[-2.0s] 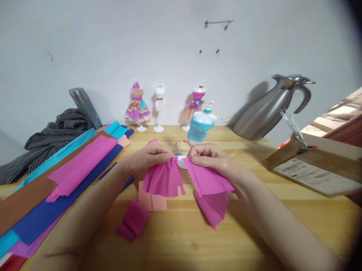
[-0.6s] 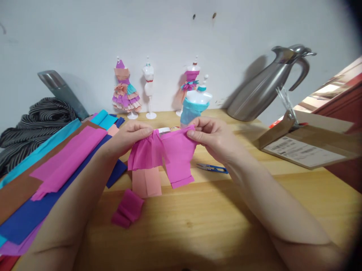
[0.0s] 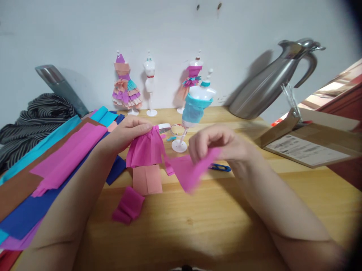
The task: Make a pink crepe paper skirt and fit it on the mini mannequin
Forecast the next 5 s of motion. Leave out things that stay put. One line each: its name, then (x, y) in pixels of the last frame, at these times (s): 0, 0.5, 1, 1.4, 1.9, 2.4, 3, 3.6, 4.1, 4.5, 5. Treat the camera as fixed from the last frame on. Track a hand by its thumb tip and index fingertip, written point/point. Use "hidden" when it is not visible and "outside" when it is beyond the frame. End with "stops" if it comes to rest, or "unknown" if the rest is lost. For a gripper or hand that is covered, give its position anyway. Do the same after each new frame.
pleated pink crepe paper skirt: (145, 149) (146, 150) (142, 152) (141, 150) (141, 151) (144, 167) (150, 171) (151, 170) (152, 170) (153, 171) (157, 168)
pink crepe paper strip: (191, 169) (191, 193) (194, 194) (190, 188) (202, 182) (204, 187) (191, 177) (192, 178) (191, 175) (189, 173) (188, 172)
white tape roll: (162, 126) (161, 128) (158, 128) (157, 126) (158, 126) (161, 132) (164, 138) (165, 137) (165, 137) (166, 136) (165, 134)
left hand: (156, 128)/(144, 139) (154, 128)/(142, 139) (154, 129)/(135, 138) (150, 126)/(136, 138) (150, 127)/(135, 137) (160, 141)/(140, 146) (168, 143)/(149, 151) (168, 144)/(152, 153) (168, 144)/(153, 153) (171, 144)/(158, 154) (170, 144)/(160, 153)
right hand: (207, 156)/(204, 157) (199, 194)/(205, 197) (179, 175)/(184, 173) (182, 170)/(180, 170) (190, 165)/(186, 171) (186, 170)/(196, 173) (173, 153)/(177, 157) (172, 157)/(175, 161) (176, 151)/(176, 157) (177, 148)/(180, 158) (177, 147)/(180, 156)

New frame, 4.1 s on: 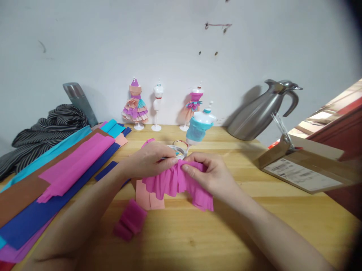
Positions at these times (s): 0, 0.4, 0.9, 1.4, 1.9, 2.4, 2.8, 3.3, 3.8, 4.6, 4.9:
pleated pink crepe paper skirt: (161, 181) (162, 182) (165, 180) (167, 179) (169, 178) (168, 181) (169, 182) (166, 176) (166, 179) (168, 181) (168, 181)
pink crepe paper strip: (196, 189) (194, 187) (193, 187) (194, 187) (194, 187) (193, 188) (193, 189) (192, 177) (198, 183) stops
white tape roll: (174, 152) (174, 151) (173, 149) (173, 148) (176, 149) (178, 151) (177, 151) (169, 145) (173, 148) stops
left hand: (176, 158)/(163, 165) (178, 159)/(166, 167) (178, 158)/(168, 166) (178, 159)/(169, 166) (180, 157)/(164, 162) (174, 158)/(165, 161) (175, 158)/(166, 163) (172, 153)/(165, 159) (174, 156)/(166, 162) (179, 158)/(169, 167) (181, 159)/(174, 167)
right hand: (183, 166)/(182, 172) (184, 163)/(186, 172) (184, 162)/(186, 171) (185, 161)/(187, 170) (185, 161)/(188, 171) (185, 162)/(185, 170) (185, 161)/(186, 170) (186, 159)/(195, 167) (186, 165)/(186, 170) (187, 160)/(192, 167) (186, 159)/(193, 166)

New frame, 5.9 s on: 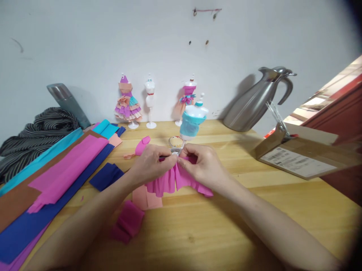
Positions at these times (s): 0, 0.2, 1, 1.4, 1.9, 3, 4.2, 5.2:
pleated pink crepe paper skirt: (162, 183) (162, 183) (160, 176) (163, 177) (164, 177) (165, 178) (162, 174) (163, 174)
pink crepe paper strip: (192, 181) (192, 182) (194, 171) (196, 174) (194, 175) (193, 175) (192, 174) (194, 177)
white tape roll: (172, 153) (172, 153) (168, 146) (171, 146) stops
left hand: (172, 157)/(161, 162) (177, 158)/(161, 163) (170, 150)/(158, 160) (174, 153)/(162, 164) (176, 154)/(162, 165) (176, 154)/(163, 165) (173, 154)/(160, 162) (176, 155)/(161, 163)
right hand: (180, 158)/(185, 166) (180, 159)/(185, 166) (185, 154)/(197, 159) (185, 157)/(192, 164) (185, 157)/(191, 163) (184, 156)/(192, 162) (183, 158)/(190, 163) (182, 161)/(181, 167)

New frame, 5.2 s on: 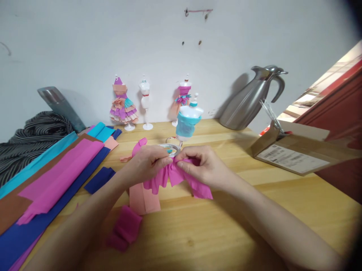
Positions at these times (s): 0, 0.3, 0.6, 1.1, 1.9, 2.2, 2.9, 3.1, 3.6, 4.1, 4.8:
pink crepe paper strip: (191, 179) (191, 178) (192, 179) (192, 176) (196, 178) (196, 180) (178, 174) (178, 173) (196, 180) (196, 184) (195, 180)
right hand: (178, 163)/(177, 169) (180, 161)/(181, 166) (180, 161)/(181, 167) (181, 157)/(187, 163) (182, 158)/(186, 166) (178, 162)/(177, 167) (182, 164)/(177, 172) (181, 161)/(179, 168) (181, 169)/(190, 173) (181, 168)/(187, 174) (181, 161)/(185, 165)

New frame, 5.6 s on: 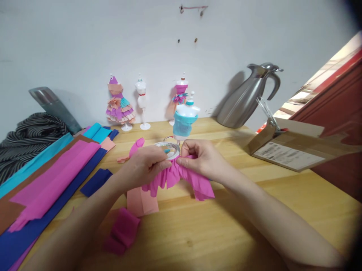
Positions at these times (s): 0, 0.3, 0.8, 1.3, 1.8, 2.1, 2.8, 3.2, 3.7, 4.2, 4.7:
pleated pink crepe paper skirt: (158, 180) (162, 178) (155, 176) (150, 180) (152, 183) (152, 184) (151, 185) (151, 185) (153, 195) (155, 199) (152, 196)
pink crepe paper strip: (194, 179) (199, 184) (189, 177) (188, 178) (191, 185) (191, 187) (183, 183) (183, 183) (194, 195) (192, 196) (190, 194)
white tape roll: (166, 151) (163, 151) (165, 147) (165, 151) (166, 155) (166, 157) (166, 156) (167, 156) (171, 167) (163, 172) (162, 163)
left hand: (171, 161)/(156, 170) (174, 166)/(160, 174) (166, 154)/(154, 166) (161, 157)/(147, 167) (163, 161)/(147, 169) (163, 162)/(147, 171) (164, 163)/(150, 172) (164, 163)/(147, 172) (170, 175)/(148, 177) (176, 171)/(155, 178) (174, 172)/(155, 174)
right hand: (177, 160)/(186, 161) (173, 164)/(185, 161) (174, 155)/(187, 158) (175, 156)/(187, 160) (174, 166)/(179, 169) (174, 168)/(178, 171) (177, 162)/(184, 164) (177, 164)/(185, 165) (177, 176)/(179, 174) (172, 179)/(180, 177) (169, 177)/(182, 177)

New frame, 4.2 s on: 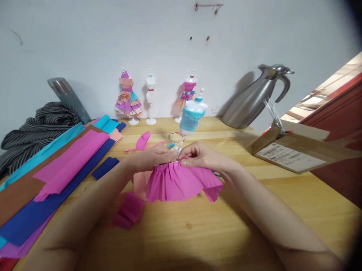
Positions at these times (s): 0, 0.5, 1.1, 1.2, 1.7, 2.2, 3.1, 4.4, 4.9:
pleated pink crepe paper skirt: (162, 183) (159, 181) (166, 167) (169, 161) (154, 162) (157, 162) (169, 170) (171, 175) (171, 203)
pink crepe paper strip: (195, 182) (193, 180) (185, 169) (182, 168) (187, 170) (189, 166) (199, 175) (206, 188) (205, 191)
white tape roll: (170, 160) (169, 152) (169, 143) (167, 143) (166, 144) (168, 145) (178, 152) (187, 163) (181, 167)
left hand: (182, 159)/(162, 165) (180, 161)/(162, 162) (176, 157)/(165, 160) (177, 159)/(168, 158) (151, 119)/(157, 127) (157, 140)/(154, 141) (165, 151)/(166, 146) (167, 161)/(164, 163) (174, 202)/(164, 202)
right hand: (178, 166)/(185, 167) (175, 164)/(187, 167) (178, 155)/(173, 144) (179, 158)/(172, 148) (180, 156)/(177, 155) (195, 132)/(178, 154) (194, 143)/(192, 160) (200, 162)/(198, 173) (196, 162)/(190, 173)

